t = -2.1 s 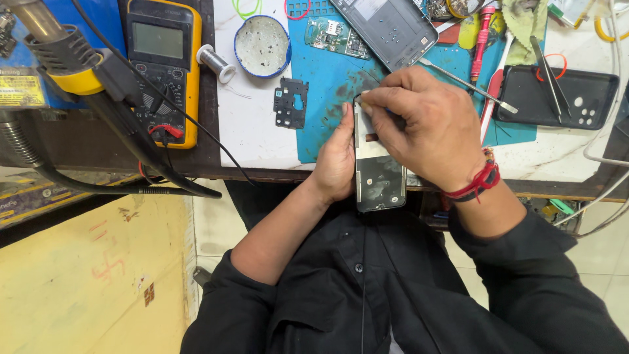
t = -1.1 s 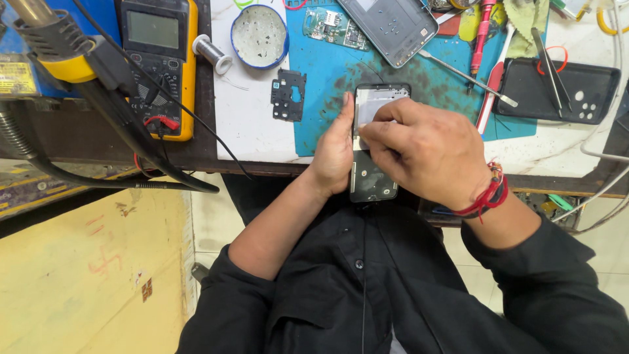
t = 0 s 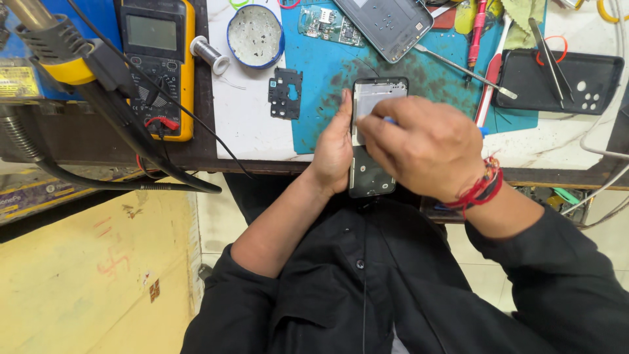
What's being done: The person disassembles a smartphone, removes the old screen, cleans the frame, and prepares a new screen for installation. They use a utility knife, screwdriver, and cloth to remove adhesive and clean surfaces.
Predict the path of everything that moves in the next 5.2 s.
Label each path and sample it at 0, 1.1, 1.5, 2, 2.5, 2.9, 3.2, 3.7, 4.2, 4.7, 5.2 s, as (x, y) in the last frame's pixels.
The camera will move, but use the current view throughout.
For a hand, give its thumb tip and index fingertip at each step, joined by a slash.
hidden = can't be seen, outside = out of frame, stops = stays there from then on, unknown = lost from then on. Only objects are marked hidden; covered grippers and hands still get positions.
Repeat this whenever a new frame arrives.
black and silver phone frame: (375, 140) (367, 127) (365, 128) (366, 128) (367, 125) (367, 124) (369, 127) (369, 130) (365, 121) (367, 124) (380, 121)
blue utility knife: (418, 124) (436, 125) (406, 114) (401, 114) (410, 162) (410, 201) (415, 152) (407, 126) (421, 195) (382, 117) (415, 134)
left hand: (344, 94)/(395, 95) (318, 87)/(373, 86) (322, 88)/(364, 79) (325, 87)/(364, 78) (321, 79)/(394, 78) (323, 79)/(393, 79) (327, 83)/(392, 84) (330, 84)/(380, 78) (320, 76)/(392, 74) (326, 85)/(379, 84) (340, 87)/(397, 72)
right hand: (367, 136)/(364, 121) (389, 114)/(384, 74) (362, 92)/(362, 73) (360, 96)/(359, 79) (370, 148)/(366, 134) (374, 195)/(363, 182) (373, 144)/(367, 130) (365, 110)/(364, 97) (376, 181)/(375, 178) (358, 111)/(375, 77) (376, 123)/(398, 96)

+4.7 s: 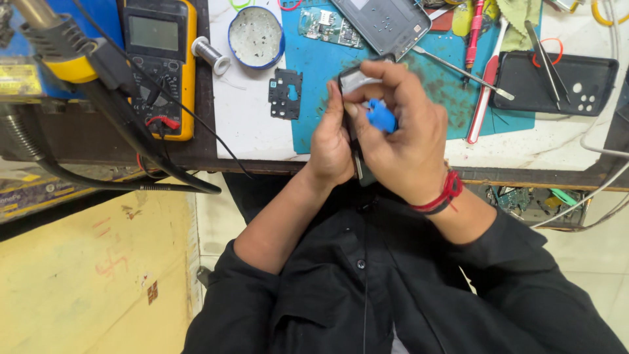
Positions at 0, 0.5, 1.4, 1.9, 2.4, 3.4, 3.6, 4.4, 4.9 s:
black and silver phone frame: (366, 123) (378, 120) (318, 80) (340, 130) (366, 133) (367, 122) stops
blue utility knife: (380, 116) (413, 133) (375, 204) (398, 143) (431, 109) (409, 103) (408, 103) (401, 110) (400, 116)
left hand: (326, 86)/(377, 85) (339, 87)/(395, 73) (253, 60)/(321, 22) (349, 200)/(307, 93) (296, 106)/(394, 112) (325, 100)/(372, 92) (326, 100)/(374, 93) (328, 105)/(369, 96) (330, 106)/(369, 99)
right hand: (357, 109)/(373, 76) (374, 122)/(396, 95) (353, 180)/(359, 167) (379, 129)/(373, 149) (409, 111)/(415, 110) (390, 88)/(387, 79) (389, 88)/(386, 79) (379, 100)/(380, 89) (382, 106)/(378, 93)

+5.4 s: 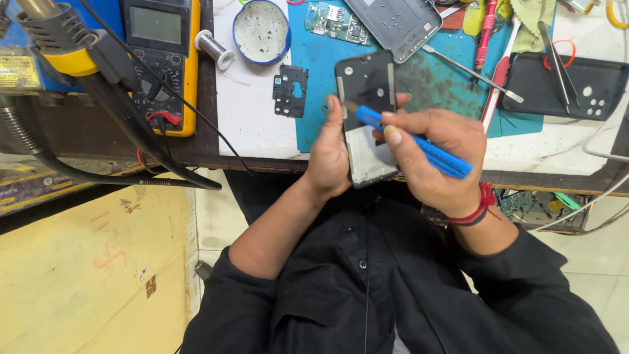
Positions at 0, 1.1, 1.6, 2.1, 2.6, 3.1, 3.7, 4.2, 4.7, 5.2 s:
black and silver phone frame: (369, 120) (394, 138) (382, 133) (377, 132) (374, 131) (382, 131) (346, 101) (351, 99) (366, 103) (357, 104)
blue utility knife: (413, 143) (421, 188) (434, 149) (414, 144) (393, 159) (449, 137) (379, 206) (389, 202) (377, 216) (376, 216)
left hand: (329, 97)/(393, 95) (354, 104)/(417, 111) (342, 111)/(395, 112) (341, 115)/(387, 112) (337, 113)/(393, 110) (348, 130)/(385, 113) (299, 95)/(378, 80) (307, 95)/(384, 78) (319, 92)/(390, 76) (309, 105)/(383, 77)
right hand: (392, 129)/(389, 121) (400, 192)/(393, 180) (411, 140)/(424, 117) (387, 128)/(400, 105) (368, 146)/(375, 129) (387, 127)/(413, 98) (345, 177)/(350, 171) (349, 168)/(360, 152) (365, 186)/(357, 176) (366, 181)/(367, 176)

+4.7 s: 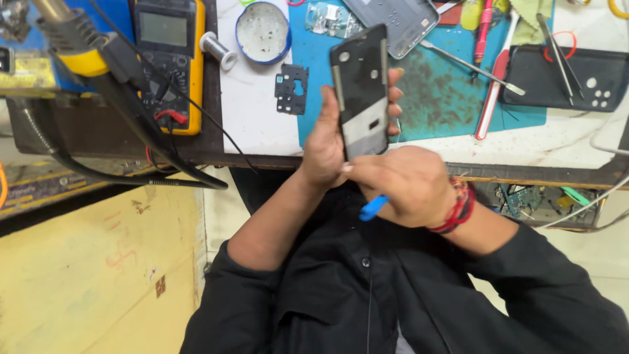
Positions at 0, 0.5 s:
left hand: (317, 85)/(387, 70) (306, 98)/(379, 71)

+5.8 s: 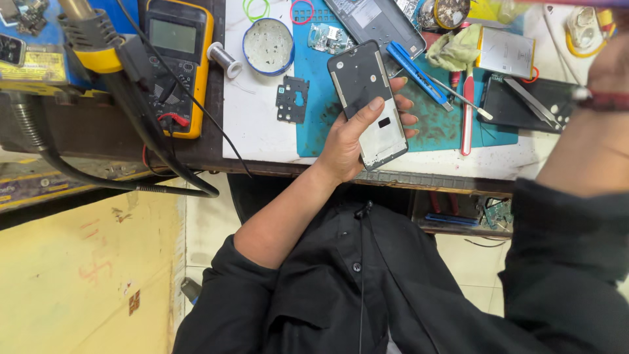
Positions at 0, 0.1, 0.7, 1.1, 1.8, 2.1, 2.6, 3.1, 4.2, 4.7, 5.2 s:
black and silver phone frame: (368, 105) (368, 105) (370, 117) (370, 112) (356, 113) (344, 108) (357, 129) (361, 131) (370, 154) (379, 141) (388, 141)
orange and purple display box: (590, 3) (541, 29) (472, 91) (505, 105) (577, 52) stops
green-backed replacement screen: hidden hidden hidden (384, 136) (394, 141) (389, 147) (422, 77) (422, 79) (430, 80) (429, 81) (423, 82)
left hand: (377, 101)/(401, 81) (370, 101)/(397, 83) (378, 129)/(392, 111) (379, 131)/(398, 107) (373, 141)/(388, 113) (363, 132)/(373, 102) (384, 154)/(391, 116) (387, 156)/(395, 109) (368, 185)/(402, 150) (391, 162)/(399, 139) (396, 161)/(403, 127)
right hand: outside (589, 12)/outside (494, 126)/(511, 22) (593, 147)/(570, 21) (504, 80)/(423, 109) (442, 118)/(402, 141) (474, 106)/(424, 89) (468, 114)/(428, 95) (487, 109)/(437, 90) (479, 109)/(441, 96) (471, 112)/(439, 99)

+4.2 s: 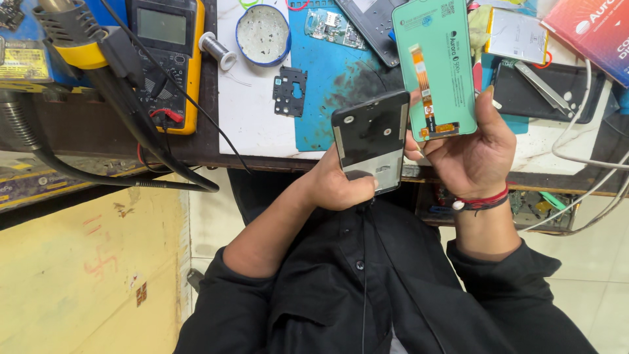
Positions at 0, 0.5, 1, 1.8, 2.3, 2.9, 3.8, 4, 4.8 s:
black and silver phone frame: (371, 148) (381, 133) (391, 133) (388, 159) (386, 167) (413, 155) (405, 178) (405, 184) (325, 115)
green-backed replacement screen: (435, 67) (434, 67) (428, 69) (453, 63) (457, 64) (452, 65) (450, 73) (438, 72) (364, 118)
left hand: (369, 180)/(406, 143) (394, 155)/(402, 130) (399, 154)/(406, 118) (398, 178)/(418, 144) (396, 187)/(417, 152) (402, 171)/(429, 135) (397, 179)/(430, 149) (402, 184)/(425, 158) (359, 120)/(366, 99)
right hand: (497, 96)/(443, 77) (488, 97)/(447, 84) (480, 101)/(445, 87) (499, 93)/(453, 75) (498, 96)/(454, 80) (501, 99)/(450, 83) (499, 107)/(446, 87) (494, 104)/(437, 88) (419, 127)/(385, 127)

